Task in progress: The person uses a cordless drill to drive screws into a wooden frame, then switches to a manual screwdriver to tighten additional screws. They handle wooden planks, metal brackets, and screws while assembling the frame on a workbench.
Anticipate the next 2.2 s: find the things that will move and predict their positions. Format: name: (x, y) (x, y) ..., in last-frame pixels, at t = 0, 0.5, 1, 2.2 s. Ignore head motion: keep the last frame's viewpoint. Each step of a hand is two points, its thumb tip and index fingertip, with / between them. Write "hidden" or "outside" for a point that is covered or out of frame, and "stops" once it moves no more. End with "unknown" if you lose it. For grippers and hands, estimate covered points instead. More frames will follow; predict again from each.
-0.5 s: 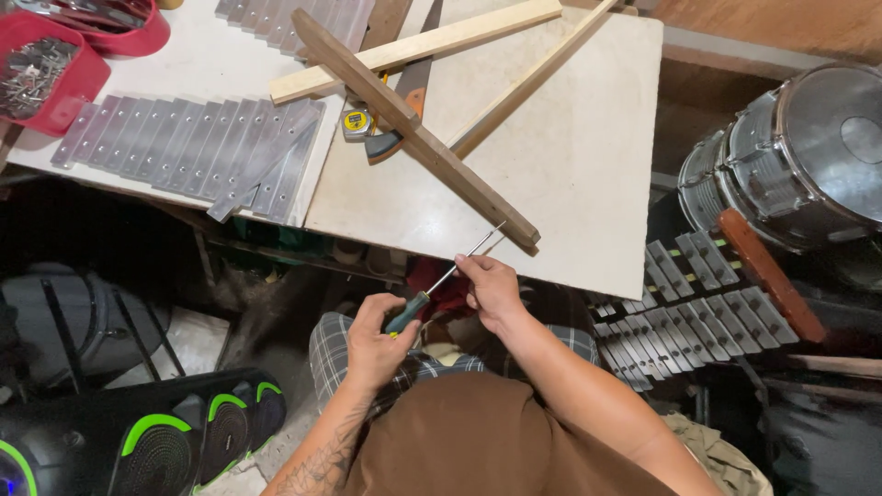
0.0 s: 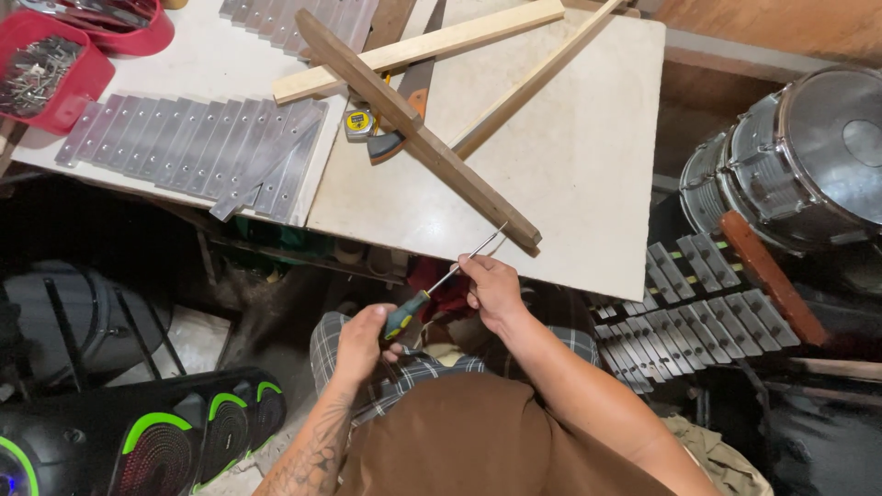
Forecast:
left hand: (383, 308)/(395, 309) (399, 325)/(388, 310) (382, 310)/(392, 309) (398, 333)/(392, 319)

